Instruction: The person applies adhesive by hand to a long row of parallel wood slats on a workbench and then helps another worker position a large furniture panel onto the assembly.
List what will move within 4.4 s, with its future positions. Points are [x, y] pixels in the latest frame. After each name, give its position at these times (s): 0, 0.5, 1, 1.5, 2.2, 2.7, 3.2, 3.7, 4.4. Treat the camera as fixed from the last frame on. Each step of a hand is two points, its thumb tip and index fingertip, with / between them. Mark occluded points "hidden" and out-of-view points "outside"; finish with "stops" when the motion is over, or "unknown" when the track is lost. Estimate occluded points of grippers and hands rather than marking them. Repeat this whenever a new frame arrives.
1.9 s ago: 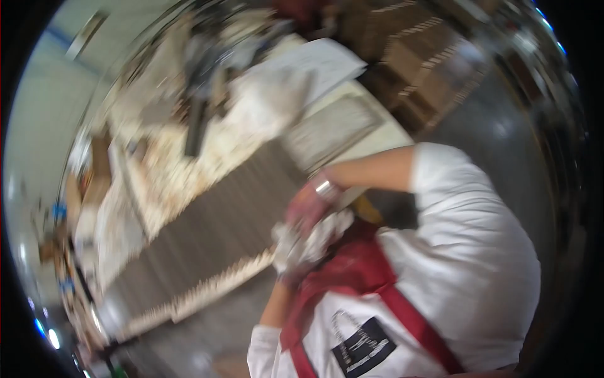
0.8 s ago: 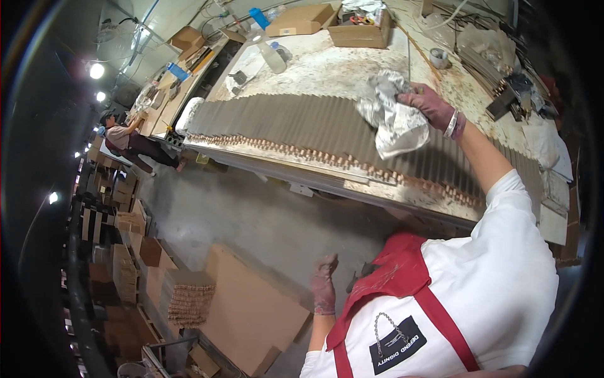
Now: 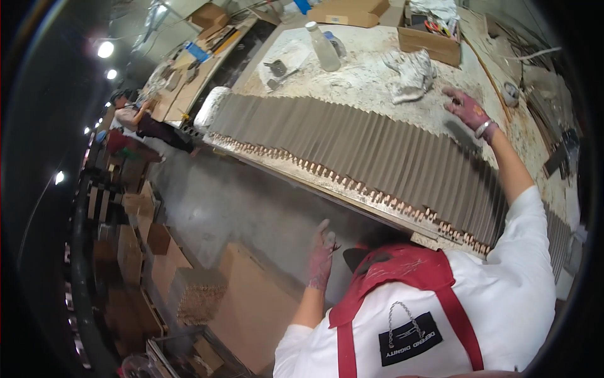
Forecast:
row of gray-brown wood slats: [387, 156] [387, 156] [387, 156] [450, 197] [476, 211] [485, 218] [504, 227] [511, 236] [470, 216]
left hand: [327, 240]/[327, 227] [380, 197]/[387, 192] [467, 227]/[481, 202] [486, 232]/[493, 210] [486, 223]/[507, 221] [526, 233]/[539, 220] [545, 259]/[559, 254] [551, 258]/[564, 252] [509, 188]/[519, 173]
right hand: [446, 107]/[445, 91] [495, 235]/[499, 220] [563, 280]/[566, 277] [558, 267]/[560, 264] [558, 253]/[554, 254] [548, 263]/[546, 261] [555, 273]/[552, 273] [557, 277]/[553, 277] [497, 274]/[499, 269]

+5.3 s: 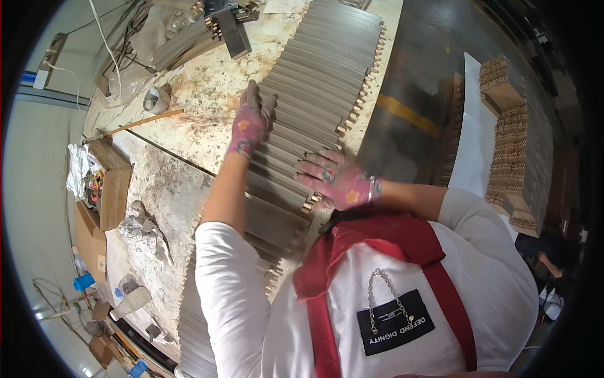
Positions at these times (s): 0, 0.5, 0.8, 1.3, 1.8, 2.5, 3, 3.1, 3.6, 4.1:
row of gray-brown wood slats: [283, 180] [292, 151] [298, 161] [242, 240] [230, 270] [228, 259] [234, 249] [234, 248] [238, 235] [245, 230]
left hand: [264, 104]/[251, 84] [278, 90]/[263, 70] [299, 73]/[284, 55] [198, 313]/[181, 319] [214, 308]/[197, 314] [223, 295]/[198, 294] [233, 286]/[213, 270] [230, 282]/[210, 265] [246, 254]/[230, 230] [260, 233]/[243, 206]
right hand: [315, 206]/[297, 178] [324, 166]/[314, 134] [332, 127]/[323, 98] [317, 179]/[291, 154] [259, 244]/[240, 210] [259, 231]/[241, 198] [260, 221]/[255, 196] [266, 217]/[258, 196] [269, 208]/[265, 185] [286, 208]/[281, 186]

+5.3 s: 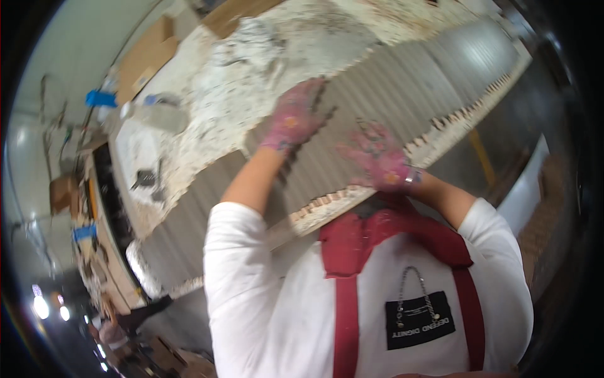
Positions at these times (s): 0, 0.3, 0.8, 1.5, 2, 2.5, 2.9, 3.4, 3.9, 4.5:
row of gray-brown wood slats: [344, 128] [308, 146] [308, 148] [257, 182] [242, 191] [234, 197] [223, 206] [218, 207] [208, 221] [195, 230]
left hand: [329, 106]/[321, 78] [230, 145]/[201, 132] [189, 238]/[173, 243] [215, 232]/[191, 224] [204, 227]/[186, 215] [188, 223]/[171, 217] [168, 246]/[152, 247] [184, 245]/[163, 238] [147, 238]/[137, 227] [163, 231]/[154, 222]
right hand: [356, 180]/[343, 145] [357, 179]/[344, 144] [353, 173]/[341, 138] [290, 183]/[273, 155] [268, 219]/[246, 195] [272, 229]/[245, 209] [271, 224]/[256, 198] [277, 216]/[261, 192] [219, 273]/[193, 260] [195, 281]/[179, 280]

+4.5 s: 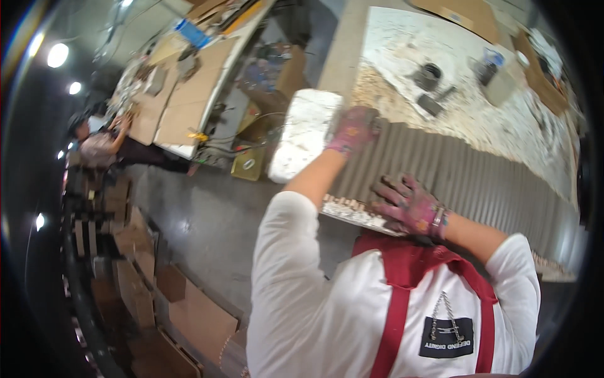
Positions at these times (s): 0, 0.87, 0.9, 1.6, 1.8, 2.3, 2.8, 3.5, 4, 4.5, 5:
row of gray-brown wood slats: [462, 184] [483, 188] [483, 190] [495, 197] [505, 196] [510, 201] [519, 203] [533, 212] [470, 188] stops
left hand: [373, 132]/[373, 113] [416, 149]/[421, 128] [414, 148]/[419, 128] [468, 165]/[471, 141] [483, 154]/[493, 131] [511, 169]/[507, 148] [523, 171]/[528, 160] [540, 191]/[545, 180] [445, 71]/[440, 60] [339, 204]/[326, 188] [342, 190]/[332, 172]
right hand: [391, 224]/[374, 204] [428, 229]/[422, 201] [426, 226]/[421, 201] [434, 232]/[441, 204] [447, 232]/[453, 207] [465, 233]/[474, 210] [480, 233]/[489, 214] [499, 246]/[518, 221] [513, 252]/[524, 226] [447, 152]/[442, 129] [355, 129]/[352, 108]

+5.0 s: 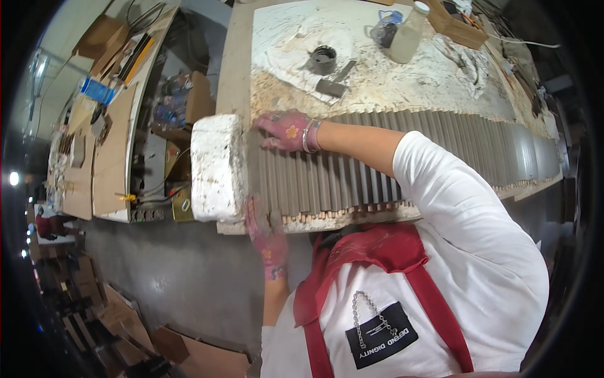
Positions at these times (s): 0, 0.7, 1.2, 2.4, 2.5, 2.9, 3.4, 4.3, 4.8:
wide flat gray scraper: [330, 88] [326, 63] [372, 64] [320, 46] [329, 48] [336, 49] stops
narrow gray putty spatula: [345, 71] [345, 71] [345, 71] [302, 48] [309, 48] [319, 53] [321, 51] [323, 56] [332, 53]
left hand: [274, 211]/[257, 197] [253, 202]/[253, 194] [308, 63]/[303, 59] [288, 53]/[293, 54] [291, 53]/[296, 53] [301, 63]/[308, 60] [304, 69]/[306, 63] [311, 69]/[315, 66] [315, 66]/[321, 63]
right hand: [266, 144]/[257, 122] [342, 71]/[342, 65] [379, 61]/[371, 66] [328, 53]/[327, 44] [335, 55]/[337, 48] [346, 46]/[334, 51] [347, 45]/[335, 47] [347, 43]/[338, 45] [344, 47]/[336, 50]

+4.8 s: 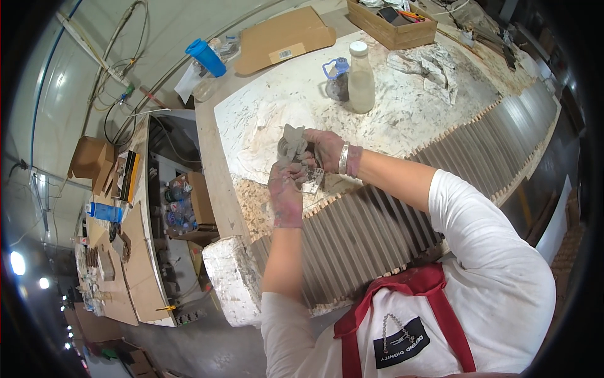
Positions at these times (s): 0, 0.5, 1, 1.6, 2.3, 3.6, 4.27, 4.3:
wide flat gray scraper: [294, 138] [284, 138] [283, 135] [292, 132] [291, 144] [277, 138] [270, 189] [268, 197]
narrow gray putty spatula: [292, 147] [272, 152] [270, 152] [271, 147] [283, 143] hidden hidden hidden
left hand: [282, 166]/[287, 160] [271, 168]/[267, 158] [273, 170]/[268, 160] [265, 170]/[267, 164] [278, 168]/[276, 161] [279, 160]/[277, 155] [245, 278]/[235, 267] [249, 292]/[240, 281]
right hand: [301, 133]/[295, 140] [292, 143]/[290, 131] [288, 140]/[287, 132] [298, 124]/[293, 137] [299, 133]/[292, 142] [282, 143]/[281, 134] [284, 187]/[272, 180] [282, 198]/[268, 188]

